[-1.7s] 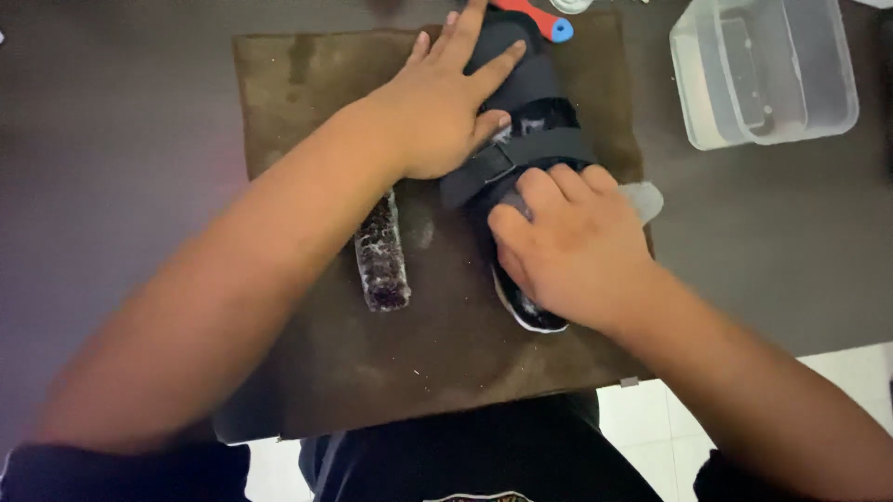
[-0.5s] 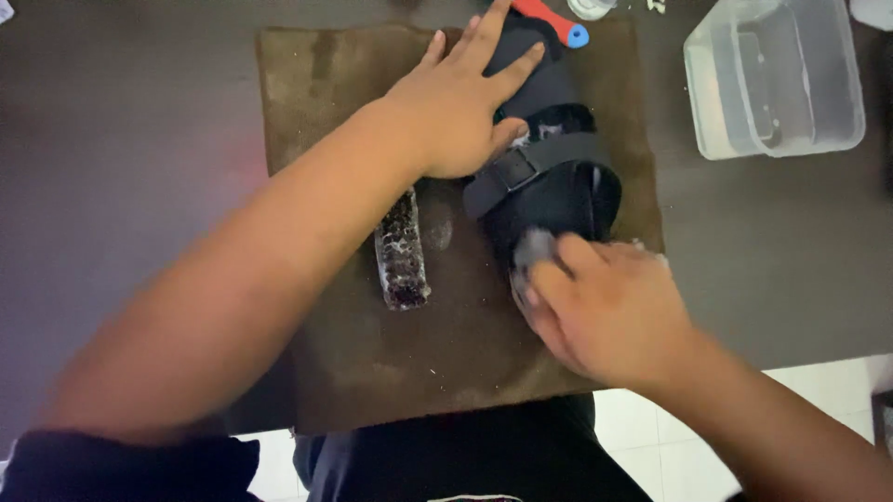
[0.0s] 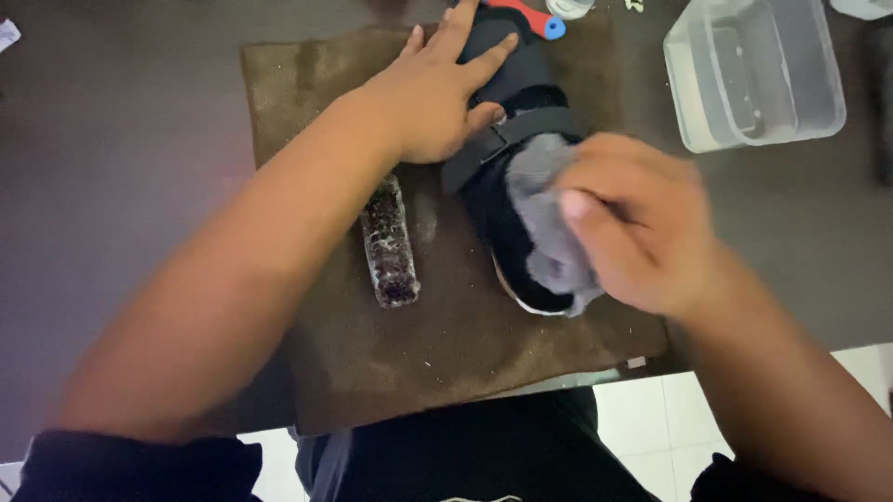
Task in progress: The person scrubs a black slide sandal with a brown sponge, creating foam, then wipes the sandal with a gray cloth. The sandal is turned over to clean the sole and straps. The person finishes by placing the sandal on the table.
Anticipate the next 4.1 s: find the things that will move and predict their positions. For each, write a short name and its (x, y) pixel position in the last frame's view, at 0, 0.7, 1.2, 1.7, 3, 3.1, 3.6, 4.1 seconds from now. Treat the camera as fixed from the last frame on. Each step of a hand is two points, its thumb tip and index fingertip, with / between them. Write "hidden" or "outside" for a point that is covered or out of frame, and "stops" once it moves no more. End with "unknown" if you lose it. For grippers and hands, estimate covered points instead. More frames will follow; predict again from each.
gray cloth: (553, 223) (582, 282) (714, 274) (595, 299) (521, 227) (539, 242) (541, 260) (542, 259)
left hand: (503, 108)/(515, 39) (498, 108)/(515, 35) (495, 106)/(514, 40) (496, 111)/(518, 44) (492, 92)/(515, 42) stops
right hand: (567, 200)/(556, 213) (578, 352)/(589, 350) (721, 305)/(762, 259) (614, 329)/(615, 285) (538, 272)/(525, 229) (564, 297)/(527, 236) (554, 292)/(533, 252) (546, 283)/(530, 247)

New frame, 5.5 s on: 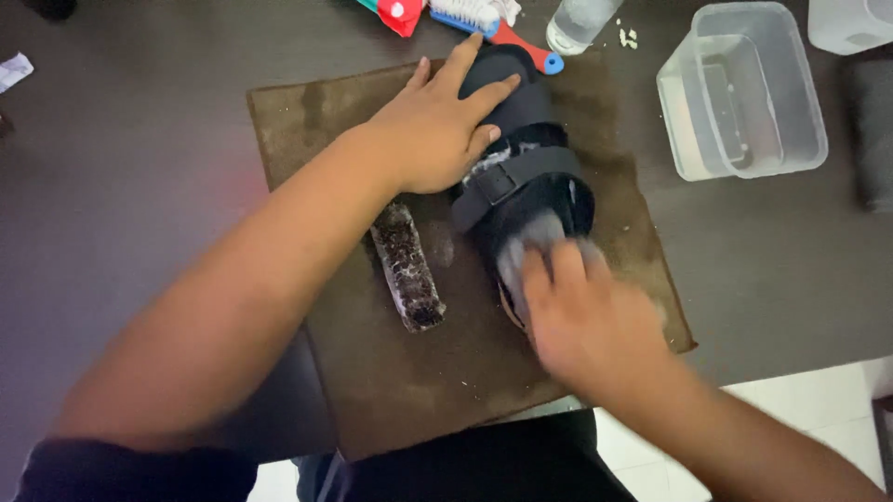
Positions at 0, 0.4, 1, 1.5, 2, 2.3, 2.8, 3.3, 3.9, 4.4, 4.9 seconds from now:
gray cloth: (537, 251) (550, 264) (546, 246) (545, 260) (544, 265) (555, 215) (547, 225) (529, 238) (548, 269) (526, 256) (492, 171)
left hand: (494, 130)/(517, 78) (493, 130)/(516, 79) (489, 130)/(510, 77) (489, 133)/(511, 82) (486, 135)/(509, 82) (486, 132)/(509, 84) (483, 132)/(503, 78) (483, 127)/(504, 78) (483, 111)/(497, 72) (483, 105)/(497, 68) (484, 119)/(497, 72)
right hand: (532, 305)/(532, 252) (594, 302)/(536, 258) (568, 275)/(544, 219) (557, 287)/(533, 244) (557, 283)/(531, 248) (539, 249)/(527, 231) (543, 250)/(531, 220) (541, 245)/(519, 216) (550, 271)/(529, 237) (534, 240)/(538, 231) (539, 236)/(521, 174)

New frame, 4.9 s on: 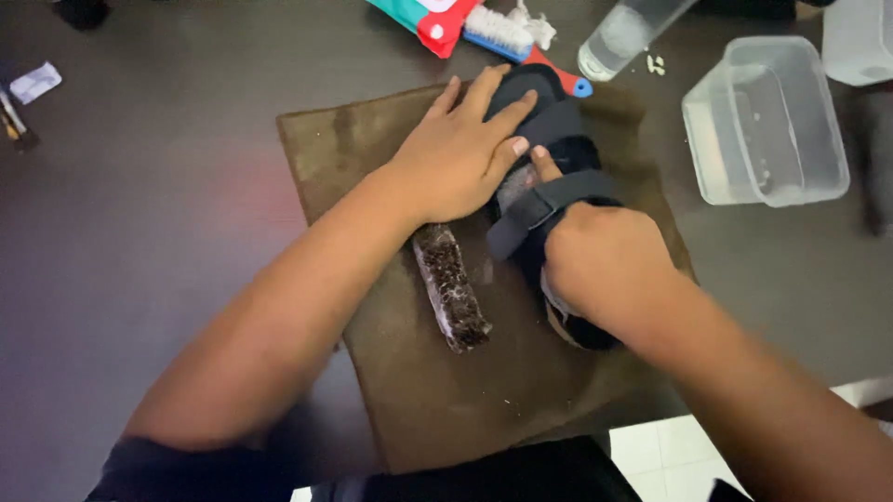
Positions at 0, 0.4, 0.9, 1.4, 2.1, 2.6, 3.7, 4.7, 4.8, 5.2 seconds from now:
black slide sandal: (557, 201) (562, 199) (554, 189) (557, 189) (585, 203) (579, 194) (633, 163) stops
gray cloth: (522, 190) (532, 188) (554, 173) (537, 177) (752, 316) (691, 301) (674, 270) stops
left hand: (521, 139)/(531, 94) (521, 149)/(531, 96) (515, 147)/(524, 94) (512, 145)/(521, 91) (558, 174)/(549, 118) (539, 215)/(564, 141) (614, 271)/(607, 195) (625, 282)/(623, 207) (625, 282)/(623, 207) (620, 277)/(621, 204)
right hand: (568, 254)/(551, 193) (574, 261)/(555, 213) (572, 250)/(572, 185) (569, 246)/(563, 168) (772, 325)/(765, 280) (726, 317)/(731, 284) (545, 344)/(562, 282) (558, 360)/(574, 310) (546, 361)/(559, 318) (563, 353)/(591, 348)

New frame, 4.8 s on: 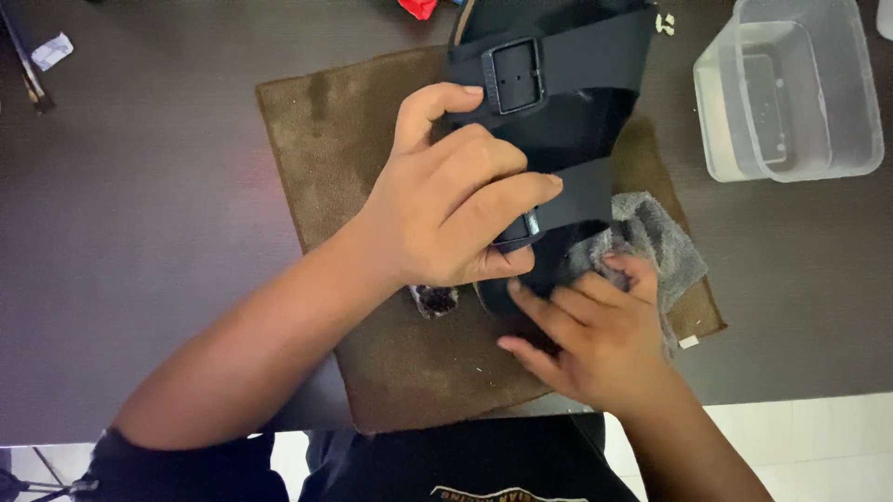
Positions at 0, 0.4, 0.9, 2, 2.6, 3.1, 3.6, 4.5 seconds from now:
black slide sandal: (548, 132) (546, 129) (611, 150) (143, 175) (238, 142) (283, 131) (292, 87) (472, 236)
gray cloth: (642, 251) (641, 250) (635, 276) (334, 115) outside stops
brown towel mat: (486, 230) (486, 230) (486, 230) (486, 230) (488, 236) (495, 238) stops
left hand: (527, 254)/(551, 178) (525, 248)/(550, 175) (496, 179)/(532, 158) outside (173, 139)/(166, 121) (231, 95)/(244, 99) (250, 64)/(244, 35) outside
right hand: (502, 339)/(517, 296) (516, 331)/(546, 329) (608, 305)/(619, 288) (305, 93)/(278, 15) (554, 135)/(573, 118) (582, 217)/(615, 160) (518, 285)/(530, 206) (664, 252)/(607, 184)

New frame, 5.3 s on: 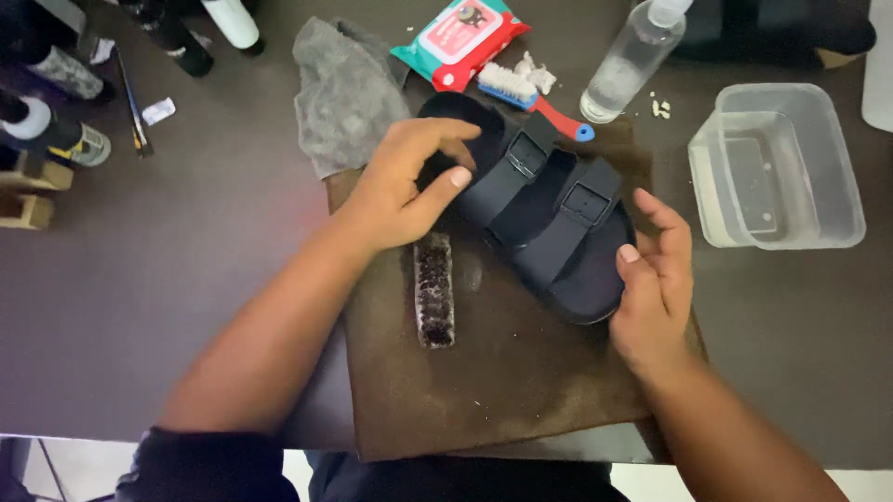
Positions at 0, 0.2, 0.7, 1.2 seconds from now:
left hand: (463, 164)/(478, 136) (478, 191)/(475, 185) (489, 187)/(477, 200) (523, 245)/(517, 239)
right hand: (626, 258)/(640, 205) (610, 255)/(620, 207) (563, 307)/(593, 277) (406, 362)/(437, 279)

